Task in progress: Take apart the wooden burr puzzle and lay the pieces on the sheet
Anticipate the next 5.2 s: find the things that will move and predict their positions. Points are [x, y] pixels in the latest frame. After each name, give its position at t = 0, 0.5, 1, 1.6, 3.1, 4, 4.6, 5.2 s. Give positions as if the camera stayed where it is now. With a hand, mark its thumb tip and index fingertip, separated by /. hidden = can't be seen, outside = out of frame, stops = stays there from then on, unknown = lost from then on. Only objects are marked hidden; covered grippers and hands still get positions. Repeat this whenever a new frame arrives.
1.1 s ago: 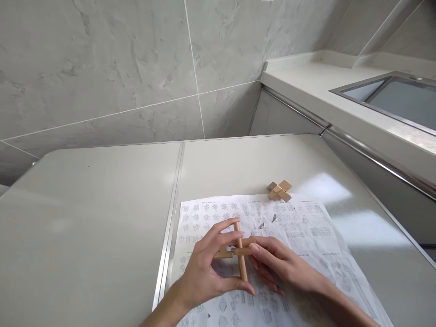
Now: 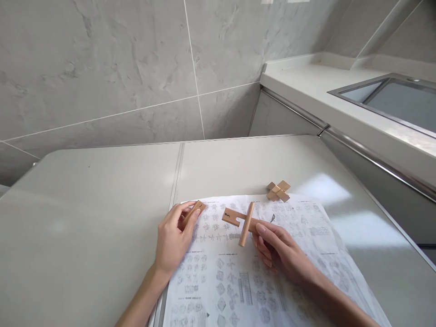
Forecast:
flat notched wooden slat marked 3: [242, 221] [238, 231] [234, 239] [234, 245] [237, 245] [235, 239] [236, 239] [220, 222]
flat slotted wooden slat marked 2: [247, 224] [243, 235] [241, 244] [240, 252] [258, 257] [258, 248] [260, 246] [260, 238]
left hand: [197, 209]/[196, 206] [193, 209]/[195, 210] [219, 230]/[225, 230] [227, 235]/[229, 239] [224, 231]/[228, 238] [223, 229]/[228, 236] [225, 229]/[228, 237] [214, 222]/[212, 231]
right hand: [254, 224]/[258, 248] [252, 234]/[263, 262] [250, 245]/[255, 268] [257, 258]/[236, 235] [257, 242]/[253, 242] [257, 236]/[252, 236] [258, 234]/[255, 235] [259, 226]/[260, 233]

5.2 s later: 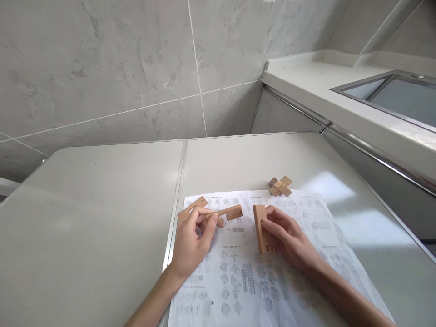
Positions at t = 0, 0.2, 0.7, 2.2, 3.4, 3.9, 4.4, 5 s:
flat notched wooden slat marked 3: [223, 213] [221, 218] [230, 226] [205, 199] [201, 202] stops
flat slotted wooden slat marked 2: [262, 229] [253, 230] [253, 235] [209, 208] stops
notched wooden block marked 2: [280, 186] [280, 186] [280, 186] [280, 186] [280, 186] [248, 213] [238, 248] [245, 262]
notched wooden block marked 3: [281, 185] [281, 185] [281, 185] [281, 185] [281, 185] [248, 211] [234, 246] [236, 258]
pale notched wooden block: [279, 187] [279, 187] [279, 187] [279, 187] [279, 187] [249, 215] [238, 252] [242, 266]
left hand: [217, 214]/[215, 223] [218, 218]/[216, 226] [228, 233]/[227, 235] [211, 214]/[209, 200] [231, 244]/[230, 254] [238, 246]/[228, 221] [255, 297]/[245, 230] [257, 303]/[252, 244]
right hand: [261, 218]/[262, 225] [254, 223]/[252, 210] [253, 222]/[253, 221] [250, 238]/[237, 233] [276, 202]/[280, 185] [263, 222]/[259, 229] [250, 257]/[244, 253] [247, 264]/[247, 269]

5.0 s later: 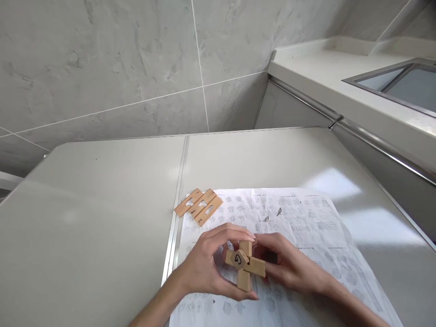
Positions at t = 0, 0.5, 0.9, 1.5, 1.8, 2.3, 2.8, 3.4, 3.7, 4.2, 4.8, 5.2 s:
notched wooden block marked 2: [248, 263] [247, 248] [244, 235] [245, 223] [246, 230] [244, 229] [242, 228] [238, 230] [227, 236] [220, 234] [212, 232] [212, 232]
notched wooden block marked 3: [238, 259] [233, 240] [229, 228] [227, 220] [231, 225] [238, 236] [250, 211] [246, 227] [235, 233] [227, 228] [221, 235] [221, 235]
pale notched wooden block: [245, 267] [240, 255] [235, 242] [230, 233] [233, 236] [244, 251] [229, 237] [231, 234] [220, 241] [213, 236] [204, 229] [204, 229]
left hand: [259, 305]/[256, 245] [259, 287]/[240, 237] [254, 262]/[236, 222] [247, 248]/[230, 214] [252, 258]/[235, 218] [261, 283]/[248, 228] [243, 249]/[227, 223] [240, 244]/[234, 219] [243, 248]/[238, 218] [222, 236]/[234, 226] [171, 191]/[171, 193] [173, 192]/[173, 194]
right hand: [250, 264]/[250, 269] [246, 252]/[242, 245] [246, 244]/[241, 234] [254, 229]/[253, 227] [247, 234]/[250, 231] [250, 242]/[243, 237] [257, 221]/[258, 222] [249, 234]/[253, 236] [242, 252]/[240, 245] [244, 251]/[238, 245] [252, 237]/[243, 238] [252, 236]/[246, 240]

